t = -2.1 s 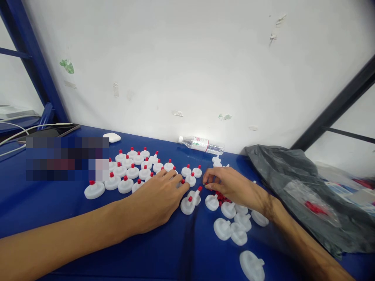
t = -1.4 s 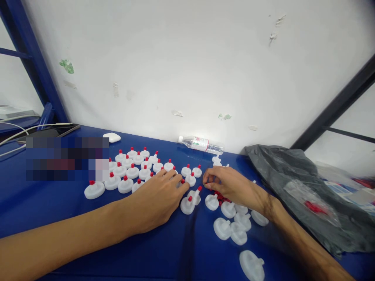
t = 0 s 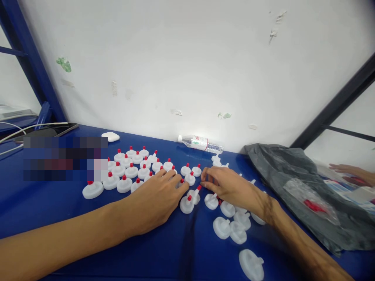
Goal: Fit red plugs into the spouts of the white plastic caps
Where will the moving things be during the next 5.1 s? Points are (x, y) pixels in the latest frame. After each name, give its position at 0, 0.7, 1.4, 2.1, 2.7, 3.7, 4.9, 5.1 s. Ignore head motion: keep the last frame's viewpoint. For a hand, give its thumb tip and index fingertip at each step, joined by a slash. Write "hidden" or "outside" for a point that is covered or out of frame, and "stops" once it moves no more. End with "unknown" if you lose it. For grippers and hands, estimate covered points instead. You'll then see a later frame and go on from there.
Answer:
white spouted cap: (212, 201) (212, 201) (212, 201) (212, 201) (212, 201) (205, 200) (203, 196) (203, 196)
white cap with red plug: (187, 205) (187, 205) (187, 205) (187, 205) (187, 205) (192, 218) stops
left hand: (174, 195)/(185, 188) (173, 197)/(186, 189) (174, 196)/(186, 188) (173, 195)/(186, 188) (177, 194)/(183, 190) (191, 206)/(196, 198) (179, 201)/(196, 188) (181, 200)/(196, 188)
right hand: (203, 183)/(204, 184) (203, 183)/(203, 185) (203, 183)/(203, 184) (202, 183)/(203, 185) (208, 184)/(205, 184) (212, 202)/(211, 198) (209, 184)/(207, 185) (208, 184)/(208, 186)

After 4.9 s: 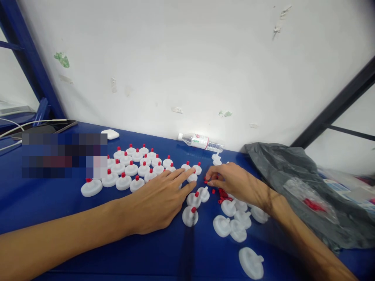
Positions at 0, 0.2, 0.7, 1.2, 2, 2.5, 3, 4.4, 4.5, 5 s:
left hand: (179, 199)/(196, 186) (181, 198)/(196, 186) (182, 197)/(191, 185) (184, 198)/(187, 187) (183, 199)/(189, 192) (184, 199)/(184, 196) (184, 199)/(185, 196) (183, 198)/(183, 199) (184, 199)/(184, 197) (183, 198)/(188, 193)

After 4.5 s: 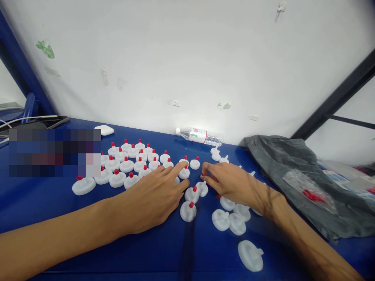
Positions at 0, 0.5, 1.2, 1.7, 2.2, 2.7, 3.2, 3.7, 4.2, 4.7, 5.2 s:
left hand: (181, 194)/(182, 192) (180, 194)/(185, 188) (181, 193)/(186, 188) (180, 194)/(186, 189) (180, 194)/(186, 188) (181, 194)/(186, 188) (181, 194)/(187, 185) (180, 195)/(187, 186) (181, 194)/(186, 186) (180, 193)/(184, 189) (179, 195)/(187, 184)

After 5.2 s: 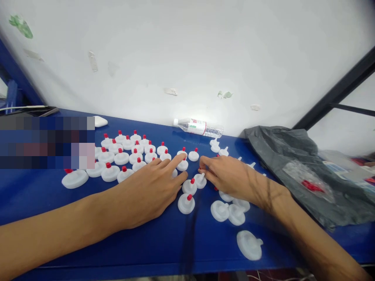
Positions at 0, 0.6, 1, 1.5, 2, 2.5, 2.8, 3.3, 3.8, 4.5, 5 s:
white spouted cap: (226, 195) (226, 195) (226, 195) (226, 195) (226, 195) (220, 178) (196, 164) (183, 164) (183, 168) stops
left hand: (177, 187)/(185, 177) (177, 187)/(182, 180) (178, 185)/(189, 174) (178, 184)/(189, 172) (177, 187)/(183, 182) (176, 185)/(185, 179) (190, 188)/(195, 157) (183, 171)/(188, 160) (182, 173)/(190, 163) (181, 172)/(188, 165) (181, 174)/(188, 166)
right hand: (202, 170)/(205, 172) (201, 170)/(204, 173) (200, 169)/(204, 173) (201, 169)/(204, 173) (207, 177)/(210, 173) (217, 175)/(218, 174) (203, 159)/(201, 162) (198, 153)/(196, 152) (195, 167)/(191, 164) (192, 164)/(190, 159) (196, 164)/(195, 157)

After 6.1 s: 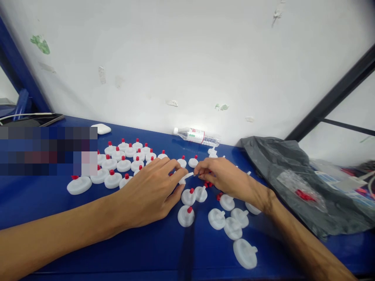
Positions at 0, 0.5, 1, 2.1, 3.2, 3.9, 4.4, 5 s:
white spouted cap: (183, 180) (182, 181) (182, 181) (183, 181) (184, 171) (187, 176) stops
small red plug: hidden hidden hidden (188, 168) (193, 170) (191, 190) hidden hidden
left hand: (183, 182)/(187, 177) (181, 184)/(186, 179) (181, 184)/(185, 180) (184, 184)/(187, 178) (179, 175)/(191, 169) (180, 204)/(197, 198) (184, 202)/(203, 197) (187, 201)/(198, 195)
right hand: (204, 175)/(195, 176) (201, 162)/(196, 162) (197, 160)/(195, 160) (190, 169)/(186, 170) (192, 181)/(194, 164) (187, 203)/(176, 167) (189, 204)/(177, 168) (190, 201)/(177, 165)

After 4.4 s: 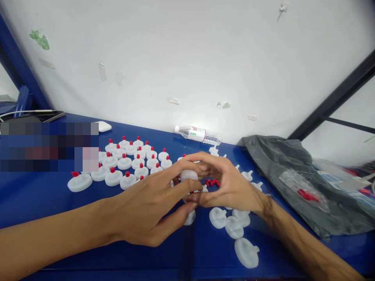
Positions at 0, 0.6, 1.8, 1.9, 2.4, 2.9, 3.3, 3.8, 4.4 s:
left hand: (185, 200)/(204, 196) (188, 200)/(200, 194) (186, 195)/(202, 180) (187, 196)/(201, 182) (185, 199)/(195, 190) (183, 198)/(194, 195) (191, 199)/(195, 192) (182, 190)/(201, 181) (177, 187)/(198, 180)
right hand: (190, 203)/(178, 166) (191, 200)/(178, 163) (192, 193)/(176, 162) (194, 194)/(176, 163) (196, 198)/(180, 169) (194, 200)/(182, 167) (192, 200)/(180, 170) (187, 191)/(177, 165) (188, 188)/(177, 171)

